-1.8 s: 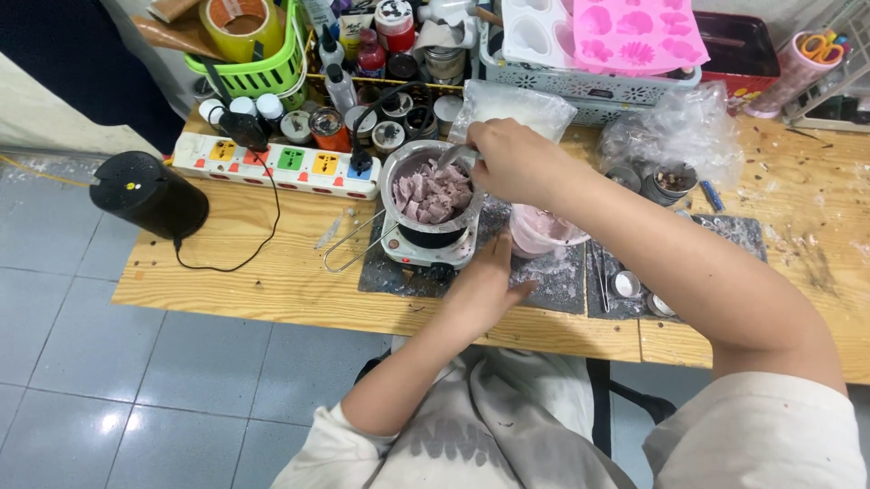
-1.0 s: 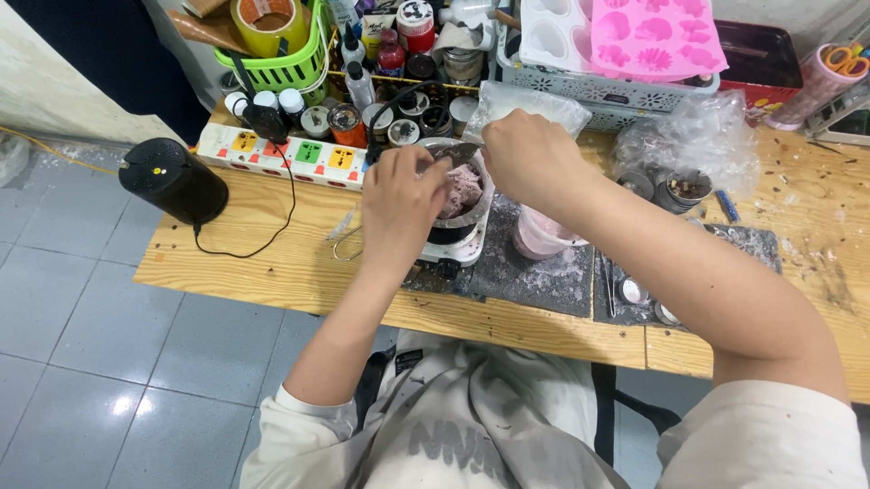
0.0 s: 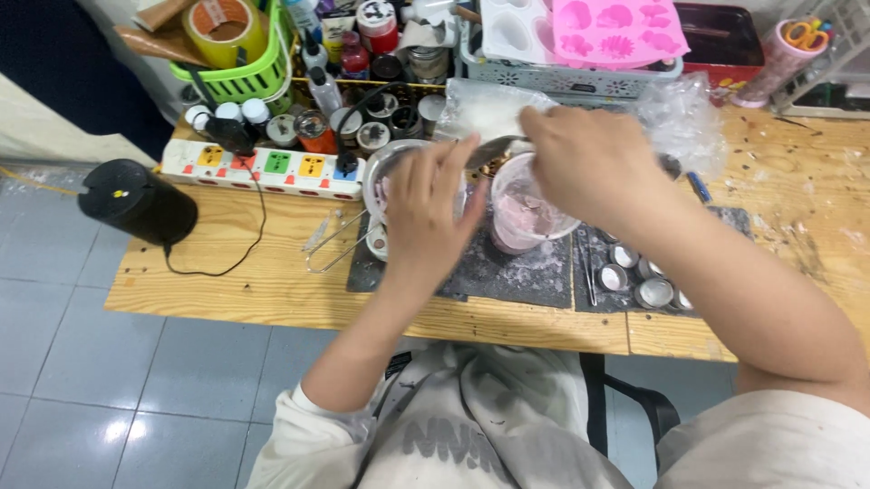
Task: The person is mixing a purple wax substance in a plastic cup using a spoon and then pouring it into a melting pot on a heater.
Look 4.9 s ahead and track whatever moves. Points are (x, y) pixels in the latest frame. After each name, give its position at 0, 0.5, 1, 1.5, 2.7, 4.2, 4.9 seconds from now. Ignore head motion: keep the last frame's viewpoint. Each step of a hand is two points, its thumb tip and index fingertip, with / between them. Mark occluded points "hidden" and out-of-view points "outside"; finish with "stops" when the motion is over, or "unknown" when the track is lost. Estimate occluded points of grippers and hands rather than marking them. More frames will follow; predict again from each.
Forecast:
clear plastic cup of purple wax: (527, 206) (539, 199) (564, 236) (569, 236) (559, 229) (549, 215) (569, 241)
metal spoon: (508, 143) (563, 189) hidden hidden hidden (537, 154) hidden
left hand: (485, 184)/(470, 137) (554, 240)/(488, 176) (564, 261)/(547, 208) (565, 259)/(534, 206) (552, 246)/(533, 200) (552, 254)/(517, 191) (557, 261)/(537, 210)
right hand: (547, 156)/(543, 140) (603, 193)/(599, 182) (582, 243)/(576, 223) (568, 239)/(573, 226) (535, 243)/(542, 257) (550, 159)/(559, 166) (590, 241)/(591, 232)

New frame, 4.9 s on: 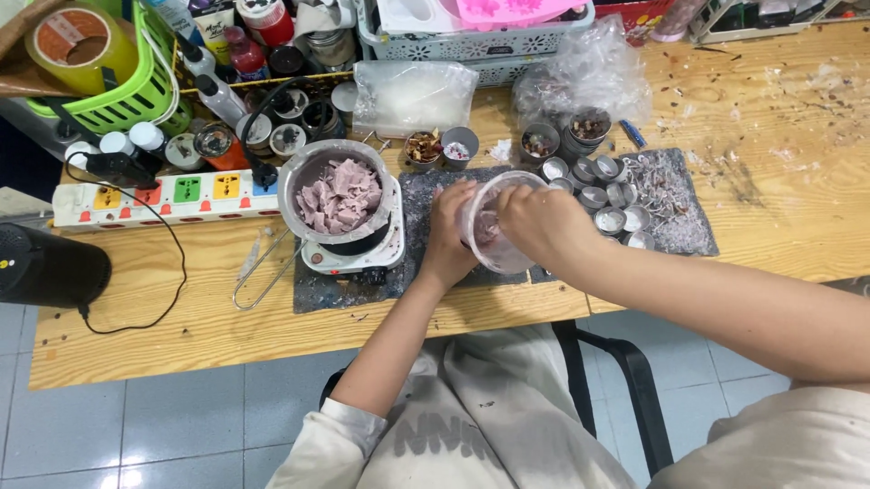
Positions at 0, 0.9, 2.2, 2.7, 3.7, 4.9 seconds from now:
clear plastic cup of purple wax: (504, 223) (505, 246) (471, 211) (459, 212) (485, 197) (483, 204)
metal spoon: hidden hidden (385, 167) (357, 159) hidden hidden
left hand: (503, 239)/(471, 193) (496, 246)/(481, 195) (495, 233)/(441, 180) (492, 235)/(436, 184) (506, 246)/(450, 184) (491, 224)/(445, 186)
right hand: (529, 215)/(528, 205) (506, 264)/(506, 251) (393, 172)/(408, 185) (377, 165)/(361, 139) (525, 195)/(517, 178) (496, 215)/(497, 196)

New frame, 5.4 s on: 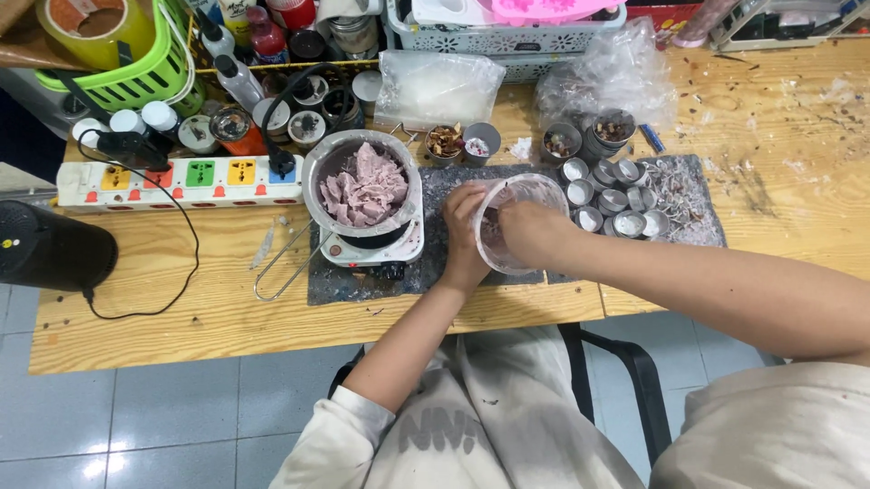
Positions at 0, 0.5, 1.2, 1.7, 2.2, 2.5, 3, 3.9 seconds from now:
clear plastic cup of purple wax: (518, 224) (523, 227) (500, 205) (508, 178) (489, 195) stops
metal spoon: hidden hidden (418, 141) (373, 161) (382, 151) (385, 154) (388, 156) (411, 147)
left hand: (519, 234)/(482, 196) (518, 231)/(490, 197) (519, 230)/(459, 176) (513, 229)/(475, 186) (492, 290)/(444, 231) (404, 292)/(384, 301) (392, 276)/(383, 292) (390, 286)/(377, 289)
right hand: (510, 241)/(517, 233) (495, 247)/(504, 235) (433, 159)/(446, 159) (408, 163)/(405, 152) (379, 178)/(415, 146) (381, 174)/(414, 150) (383, 177)/(415, 154) (400, 168)/(429, 150)

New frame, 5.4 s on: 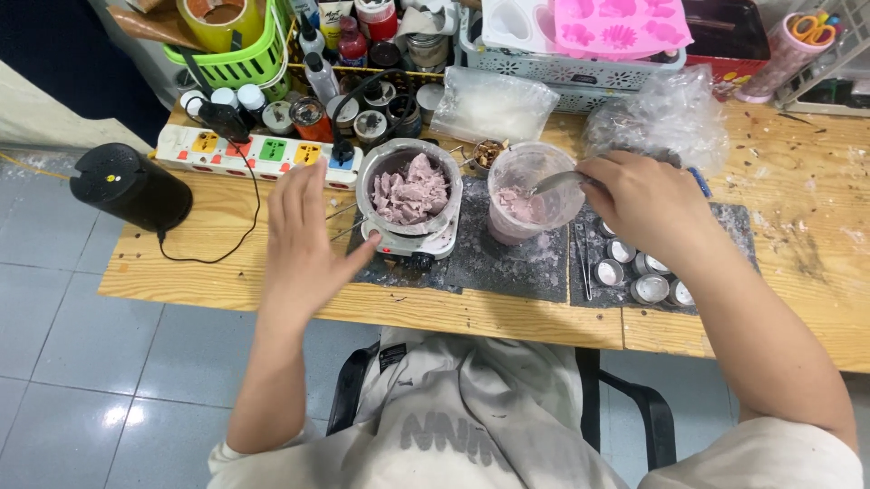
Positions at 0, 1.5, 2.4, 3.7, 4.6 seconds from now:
clear plastic cup of purple wax: (530, 194) (564, 225) (552, 225) (538, 187) (562, 220)
metal spoon: (571, 178) hidden (568, 263) (443, 152) hidden
left hand: (379, 237)/(320, 162) (558, 237)/(527, 198) (568, 252)/(522, 200) (543, 235)/(496, 184) (564, 247)/(526, 196)
right hand: (585, 189)/(586, 169) (568, 231)/(573, 222) (529, 239)/(530, 238) (459, 166)/(467, 153) (571, 232)/(576, 221)

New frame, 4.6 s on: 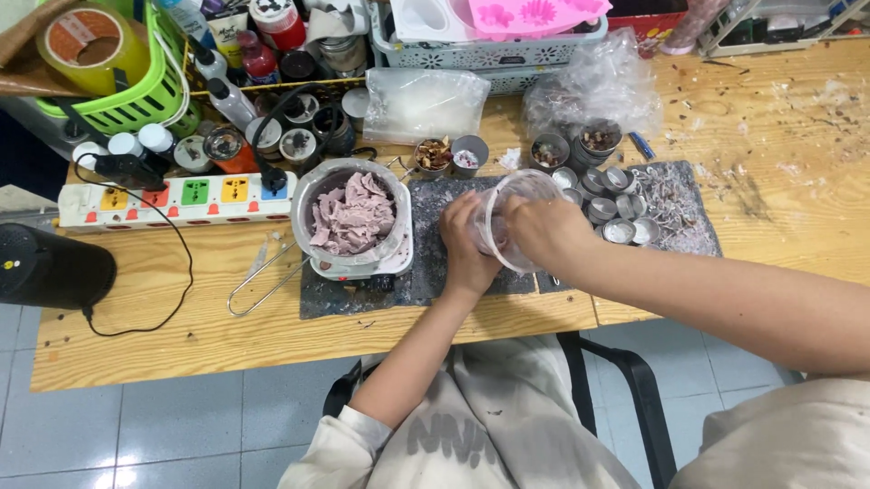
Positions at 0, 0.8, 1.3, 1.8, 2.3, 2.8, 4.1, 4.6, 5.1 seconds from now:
clear plastic cup of purple wax: (515, 221) (525, 248) (522, 229) (481, 194) (487, 188) (505, 213) (508, 221) (500, 212) (492, 200)
metal spoon: hidden hidden hidden (541, 199) (361, 180) hidden (543, 263) (537, 232) (377, 171)
left hand: (523, 243)/(474, 201) (521, 246)/(497, 210) (520, 239)/(490, 199) (504, 232)/(446, 187) (503, 232)/(454, 192) (505, 232)/(458, 198) (502, 233)/(467, 203) (503, 227)/(454, 194) (505, 235)/(444, 197)
right hand: (527, 227)/(529, 214) (530, 260)/(524, 256) (504, 244)/(502, 245) (466, 188)/(480, 209) (377, 198)/(386, 165) (527, 189)/(549, 188) (495, 234)/(498, 228) (489, 229)/(504, 245) (385, 180)/(403, 166)

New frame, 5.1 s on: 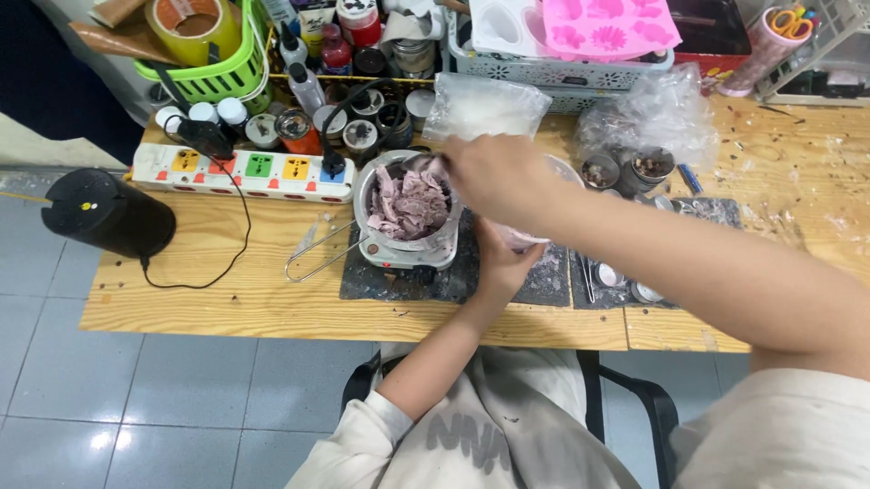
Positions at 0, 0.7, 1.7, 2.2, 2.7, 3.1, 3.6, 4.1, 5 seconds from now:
clear plastic cup of purple wax: (538, 206) (547, 205) (553, 221) (554, 223) (551, 223) (549, 220) (531, 201) (538, 195) (550, 234)
metal spoon: (440, 160) (572, 161) (582, 276) (586, 273) (587, 271) (578, 247) (607, 212) (420, 166) (552, 214)
left hand: (546, 242)/(492, 197) (550, 254)/(503, 205) (554, 239)/(518, 199) (550, 240)/(518, 201) (556, 245)/(512, 197) (538, 229)/(506, 197) (544, 242)/(494, 192) (543, 240)/(495, 196) (545, 236)/(507, 199)
right hand: (447, 169)/(465, 159) (581, 170)/(594, 170) (567, 222)/(573, 216) (552, 235)/(554, 234) (529, 242)/(532, 229) (530, 246)/(515, 238) (552, 205)/(566, 225) (444, 175)/(443, 156) (583, 225)/(581, 211)

